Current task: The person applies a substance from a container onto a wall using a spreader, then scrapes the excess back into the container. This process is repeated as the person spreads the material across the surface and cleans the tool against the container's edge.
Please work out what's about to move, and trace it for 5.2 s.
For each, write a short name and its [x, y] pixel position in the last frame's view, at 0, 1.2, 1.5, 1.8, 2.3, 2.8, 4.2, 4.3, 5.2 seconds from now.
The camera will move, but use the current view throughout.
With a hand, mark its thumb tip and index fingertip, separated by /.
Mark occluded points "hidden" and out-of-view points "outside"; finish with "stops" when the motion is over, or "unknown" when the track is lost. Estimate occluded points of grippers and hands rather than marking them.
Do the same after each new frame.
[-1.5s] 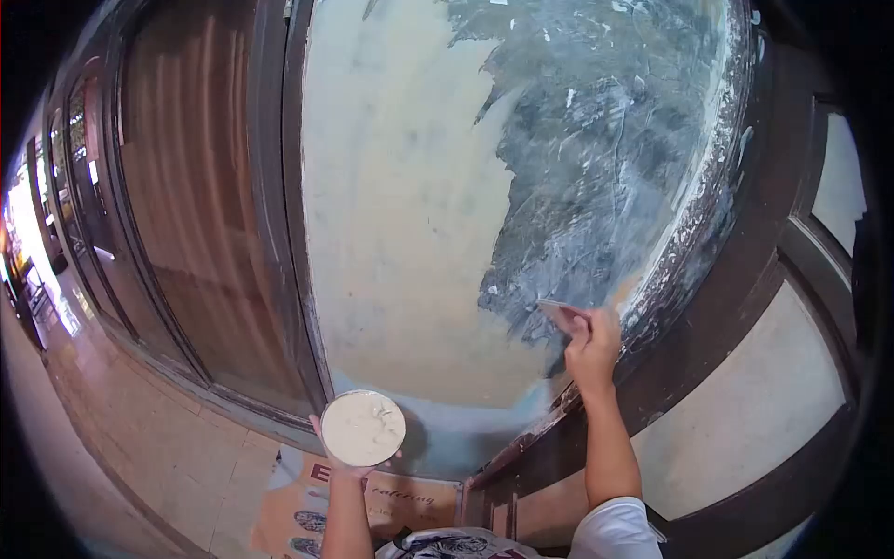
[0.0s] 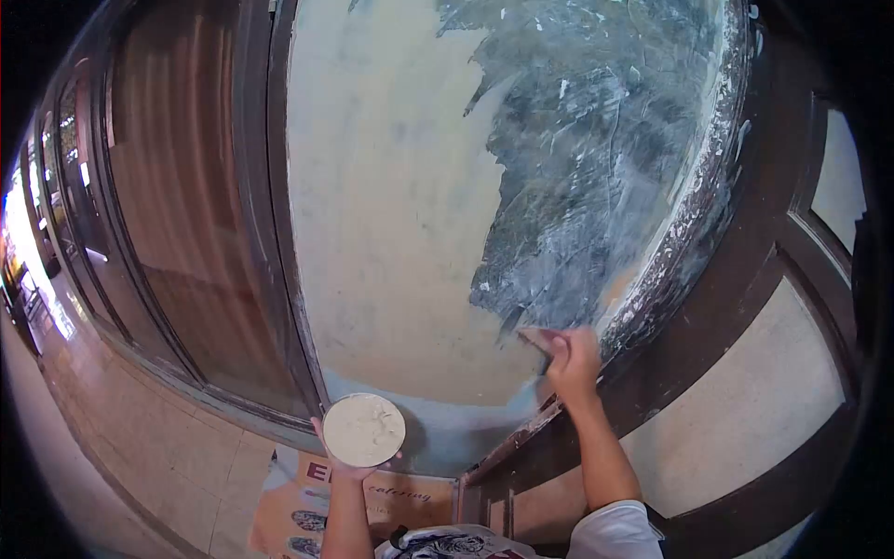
round tub of cream putty: [363, 429] [359, 429] [364, 429] [362, 429] [362, 433] [362, 433] [394, 464] [385, 466] [373, 455]
putty spreader with maroon handle: [543, 340] [520, 364] [532, 360] [549, 345] [531, 346] [581, 314] [466, 445] [479, 447] [441, 454]
left hand: [309, 418]/[361, 398] [308, 418]/[362, 400] [310, 418]/[365, 398] [307, 419]/[363, 397] [310, 422]/[363, 401] [310, 422]/[363, 402] [346, 428]/[404, 435] [337, 429]/[396, 433] [321, 409]/[398, 433]
right hand: [559, 341]/[561, 337] [533, 355]/[545, 348] [538, 355]/[549, 348] [565, 334]/[579, 331] [529, 350]/[539, 342] [584, 307]/[594, 310] [454, 438]/[463, 430] [481, 433]/[500, 425] [451, 476]/[429, 465]

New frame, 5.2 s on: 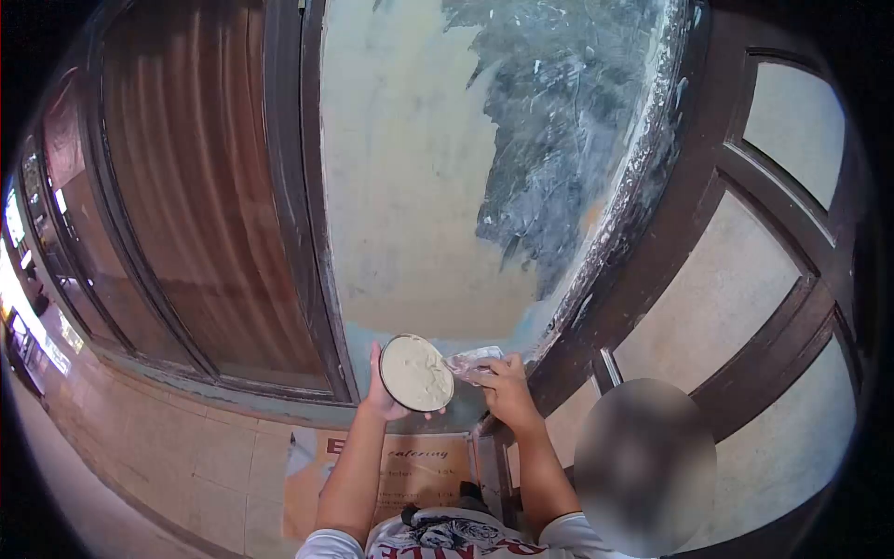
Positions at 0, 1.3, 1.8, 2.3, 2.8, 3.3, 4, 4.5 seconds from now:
round tub of cream putty: [416, 373] [406, 390] [412, 394] [426, 396] [407, 401] [392, 386] stops
putty spreader with maroon handle: [474, 363] [458, 363] [466, 362] [464, 360] [497, 335] [550, 268] [550, 254] [555, 243]
left hand: [365, 339]/[435, 350] [368, 352]/[419, 361] [373, 356]/[426, 364] [395, 359]/[441, 367] [357, 375]/[409, 367] [339, 364]/[394, 352] [340, 367]/[390, 348] [337, 373]/[387, 353]
right hand: [485, 383]/[466, 375] [469, 394]/[441, 386] [476, 393]/[452, 383] [467, 388]/[443, 378] [512, 349]/[499, 337] [549, 267]/[567, 261] [553, 244]/[570, 244] [551, 238]/[567, 239]

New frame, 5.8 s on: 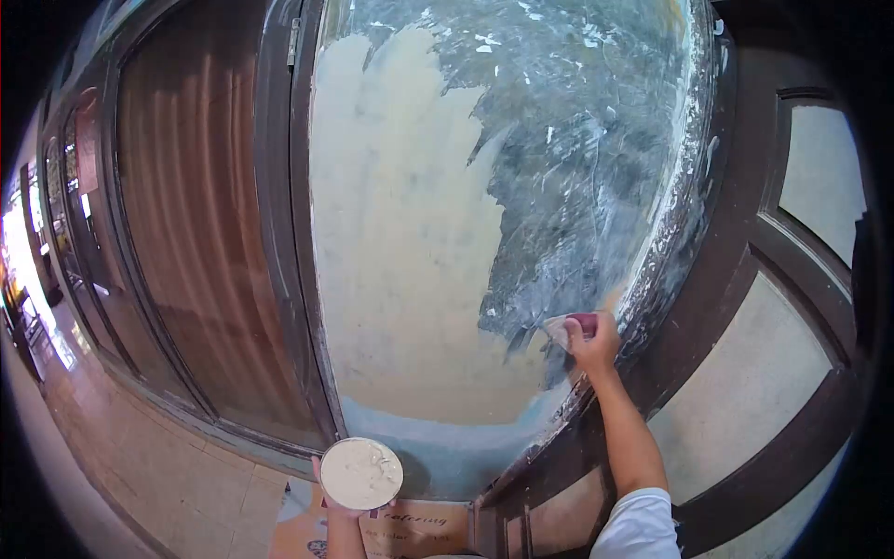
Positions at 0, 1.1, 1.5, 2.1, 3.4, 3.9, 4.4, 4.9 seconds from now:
round tub of cream putty: [360, 474] [356, 474] [357, 478] [365, 477] [363, 478] [366, 478] [372, 478] [418, 475]
putty spreader with maroon handle: [571, 328] [566, 343] [552, 366] [571, 329] [576, 324] [549, 372] [573, 329] [473, 432]
left hand: [310, 457]/[359, 443] [304, 456]/[352, 442] [305, 460]/[355, 447] [312, 461]/[362, 448] [309, 461]/[359, 447] [313, 461]/[364, 448] [319, 455]/[372, 446] [372, 440]/[431, 445]
right hand: [558, 331]/[575, 329] [559, 336]/[572, 335] [548, 360]/[563, 355] [565, 327]/[577, 326] [576, 318]/[592, 319] [547, 372]/[558, 359] [568, 327]/[582, 319] [459, 416]/[458, 410]

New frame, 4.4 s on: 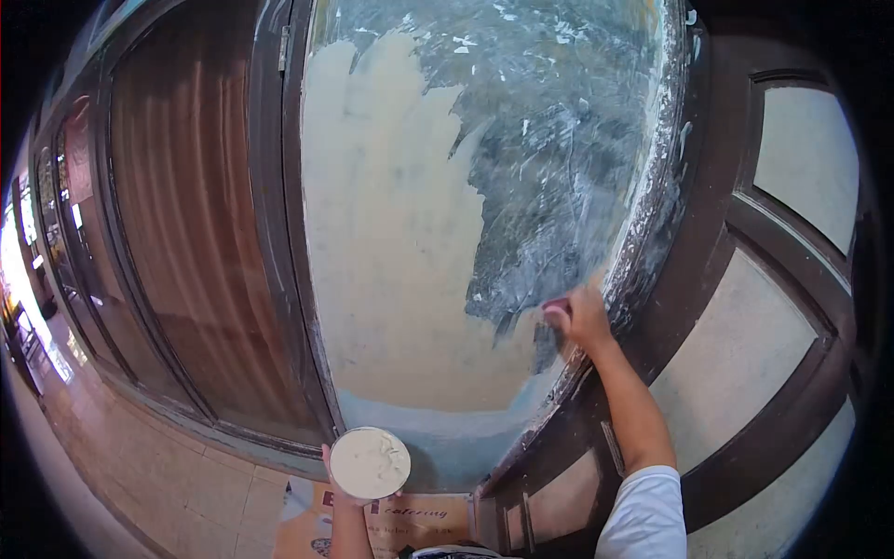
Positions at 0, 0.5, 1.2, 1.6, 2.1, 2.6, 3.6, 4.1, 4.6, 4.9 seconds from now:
round tub of cream putty: [370, 464] [415, 459] [401, 460] [394, 450] [382, 448] [382, 450] [386, 463] [382, 475] [382, 455] [388, 458]
putty spreader with maroon handle: [557, 312] [466, 414] [466, 422] [448, 423] [428, 425] [425, 427] [423, 428] [465, 420] [526, 363] [521, 348]
left hand: [318, 444]/[368, 433] [368, 426]/[425, 428] [354, 427]/[413, 432] [342, 417]/[411, 427] [329, 418]/[401, 427] [331, 420]/[403, 431] [338, 427]/[405, 439] [338, 449]/[394, 450] [334, 439]/[388, 430] [339, 442]/[384, 431]
right hand: [552, 310]/[566, 302] [452, 399]/[451, 395] [469, 427]/[462, 418] [461, 441]/[442, 432] [436, 442]/[418, 438] [434, 448]/[409, 442] [432, 449]/[411, 445] [480, 439]/[469, 425] [539, 362]/[542, 355] [525, 346]/[536, 340]

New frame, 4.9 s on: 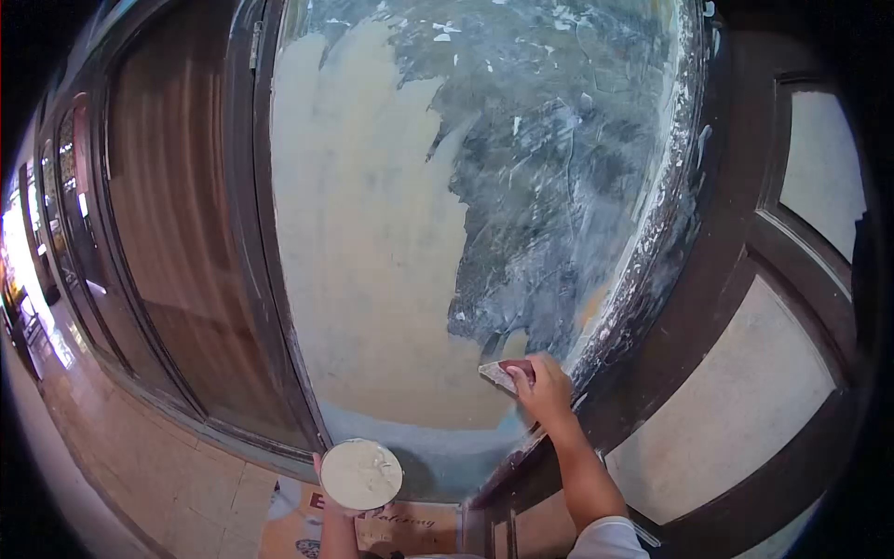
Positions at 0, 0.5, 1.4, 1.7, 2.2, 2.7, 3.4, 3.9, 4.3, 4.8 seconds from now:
round tub of cream putty: [362, 475] [350, 464] [353, 470] [357, 475] [351, 478] [347, 480] [336, 480] stops
putty spreader with maroon handle: [507, 373] [509, 354] [537, 331] [539, 328] [504, 365] [520, 338] [540, 324] [496, 373] [547, 329] [489, 397]
left hand: [314, 455]/[360, 448] [298, 442]/[344, 430] [302, 451]/[353, 439] [307, 455]/[356, 445] [304, 457]/[353, 453] [295, 463]/[349, 452] [289, 466]/[342, 455] [292, 470]/[348, 460] [287, 470]/[335, 454] [287, 469]/[336, 455]
right hand: [511, 371]/[525, 364] [507, 352]/[526, 344] [533, 324]/[551, 321] [520, 333]/[541, 323] [500, 364]/[513, 357] [508, 343]/[526, 337] [531, 319]/[547, 318] [490, 385]/[501, 375] [511, 338]/[526, 337] [494, 386]/[502, 377]

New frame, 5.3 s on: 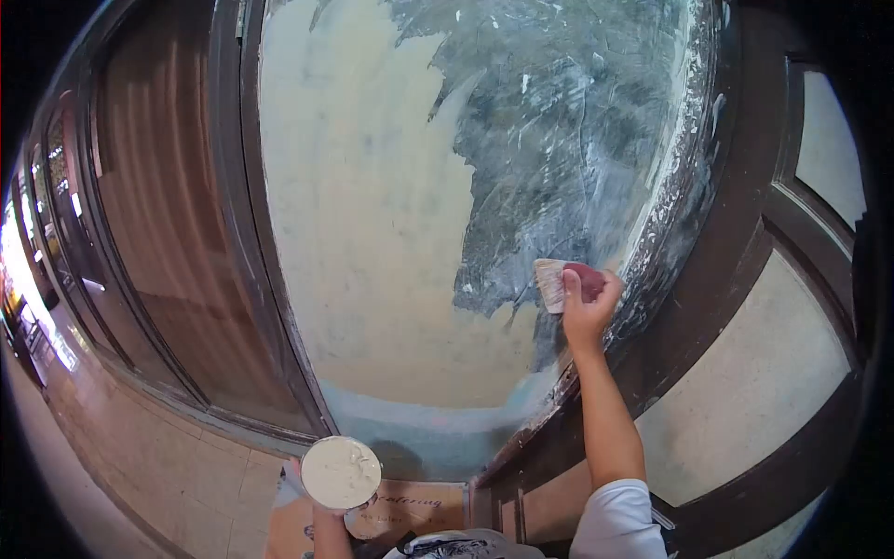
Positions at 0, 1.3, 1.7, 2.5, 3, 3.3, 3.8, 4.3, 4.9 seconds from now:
putty spreader with maroon handle: [566, 281] [559, 292] [515, 342] [514, 364] [521, 356] [528, 344] [516, 374] [531, 331] [560, 309]
right hand: [548, 283]/[552, 287] [543, 290]/[557, 294] [507, 345]/[524, 340] [514, 365]/[534, 352] [519, 369]/[528, 351] [527, 345]/[545, 331] [513, 378]/[531, 362] [523, 333]/[543, 324] [559, 306]/[576, 303]

